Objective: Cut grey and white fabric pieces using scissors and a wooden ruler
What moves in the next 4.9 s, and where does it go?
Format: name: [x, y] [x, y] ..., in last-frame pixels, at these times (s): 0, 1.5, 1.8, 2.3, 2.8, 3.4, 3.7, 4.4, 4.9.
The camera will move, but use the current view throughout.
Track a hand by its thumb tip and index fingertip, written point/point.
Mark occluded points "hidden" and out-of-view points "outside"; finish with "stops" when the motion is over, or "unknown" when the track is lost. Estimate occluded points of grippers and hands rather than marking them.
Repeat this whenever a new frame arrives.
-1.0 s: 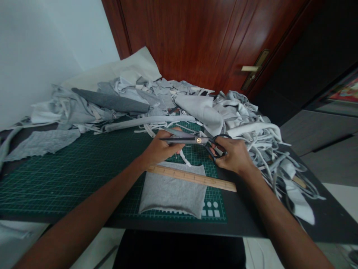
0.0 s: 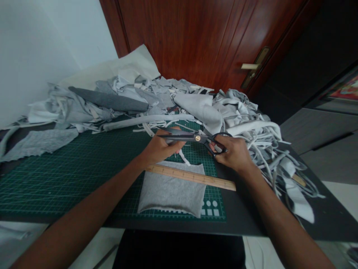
small white fabric piece: [171, 142] [165, 135] [165, 135] [165, 135] [165, 135] [166, 135] [168, 133] [172, 142] [171, 145]
left hand: [184, 141]/[180, 147] [177, 135]/[175, 137] [178, 136]/[174, 138] [181, 136]/[177, 135] [180, 136]/[176, 135] [181, 134]/[175, 137] [181, 132]/[176, 134] [180, 131]/[175, 136] [172, 125]/[178, 134]

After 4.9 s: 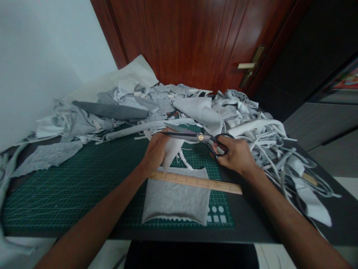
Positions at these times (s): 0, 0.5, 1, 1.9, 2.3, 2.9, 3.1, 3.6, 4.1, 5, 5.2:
black tailor scissors with gold pivot: [200, 137] [203, 135] [203, 135] [202, 135] [202, 135] [201, 135] [201, 134] [201, 135] [200, 134] [207, 126] [207, 127]
small white fabric piece: [172, 151] [178, 149] [174, 149] [173, 150] [173, 150] [173, 150] [173, 150] [173, 149] [173, 149] [172, 144] [171, 143]
left hand: [171, 131]/[179, 139] [179, 133]/[187, 134] [182, 134]/[183, 134] [182, 134]/[182, 135] [180, 133]/[183, 134] [180, 133]/[183, 134] [180, 133]/[183, 136] [181, 133]/[183, 135] [180, 133]/[182, 136] [179, 130]/[181, 131] [178, 129]/[179, 130]
right hand: [216, 148]/[217, 150] [220, 147]/[220, 148] [221, 146]/[221, 148] [221, 147]/[220, 148] [222, 148]/[220, 148] [223, 149]/[220, 148] [222, 148]/[220, 148] [221, 147]/[220, 148] [221, 145]/[220, 148] [218, 144]/[221, 147] [217, 147]/[219, 144]

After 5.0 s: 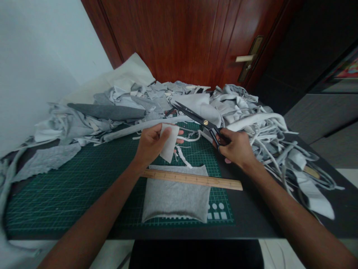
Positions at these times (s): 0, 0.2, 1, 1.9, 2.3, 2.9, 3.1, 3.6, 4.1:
black tailor scissors with gold pivot: [205, 123] [205, 124] [199, 133] stops
left hand: [175, 129]/[177, 129] [174, 127]/[175, 128] [174, 128]/[174, 134] [173, 128]/[171, 136] stops

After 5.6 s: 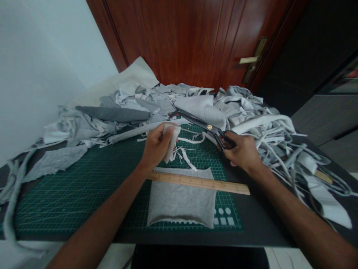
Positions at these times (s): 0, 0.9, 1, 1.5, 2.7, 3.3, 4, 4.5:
black tailor scissors with gold pivot: [208, 127] [204, 133] [205, 133] [204, 133] [201, 135] [200, 136] stops
small white fabric piece: [172, 142] [177, 150] [177, 150] [177, 150] [174, 150] stops
left hand: [176, 127]/[178, 129] [178, 130]/[184, 135] [178, 131]/[183, 136] [179, 132]/[184, 133] [180, 132]/[180, 137] [179, 132]/[180, 136] [179, 132]/[179, 138] [179, 132]/[180, 139]
right hand: [221, 145]/[224, 146] [223, 146]/[222, 147] [223, 145]/[222, 146] [224, 145]/[224, 146] [221, 146]/[221, 146] [219, 148]/[218, 148] stops

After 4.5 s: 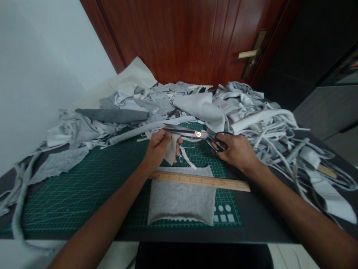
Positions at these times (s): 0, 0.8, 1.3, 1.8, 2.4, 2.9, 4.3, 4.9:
black tailor scissors with gold pivot: [197, 134] [202, 128] [202, 132] [201, 134] [200, 140] [200, 141] [199, 140] [204, 128]
small white fabric piece: [171, 148] [172, 144] [173, 147] [174, 148] [174, 145] [174, 144] [174, 141] [173, 139]
left hand: [175, 131]/[178, 138] [175, 129]/[178, 138] [176, 129]/[183, 133] [176, 130]/[182, 136] [176, 135]/[176, 141] [177, 134]/[177, 140] [177, 133]/[168, 145] [177, 131]/[177, 133]
right hand: [216, 146]/[216, 147] [215, 145]/[219, 148] [219, 145]/[219, 145] [216, 153]/[217, 147] [212, 160]/[220, 157] [211, 162]/[221, 160] [207, 159]/[225, 159] [205, 152]/[219, 153]

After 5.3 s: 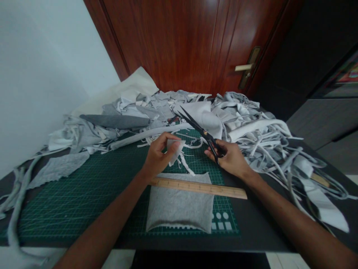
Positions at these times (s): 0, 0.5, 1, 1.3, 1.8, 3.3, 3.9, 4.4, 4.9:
black tailor scissors with gold pivot: [204, 133] [210, 129] [217, 149] [218, 151] [217, 152] [214, 153] [214, 154] [215, 153] [218, 153]
small white fabric piece: [175, 151] [180, 156] [192, 162] [195, 164] stops
left hand: [180, 142]/[179, 143] [184, 143]/[186, 140] [194, 149]/[202, 153] [198, 152]/[205, 154] [197, 153]/[204, 155] [196, 151]/[205, 155] [196, 151]/[206, 157] [196, 151]/[205, 158] [197, 152]/[205, 154]
right hand: [205, 153]/[212, 154] [211, 149]/[217, 148] [232, 160]/[232, 157] [232, 158]/[233, 158] [231, 157]/[234, 158] [232, 160]/[235, 163] [233, 160]/[235, 164] [236, 162]/[236, 164] [232, 161]/[236, 163]

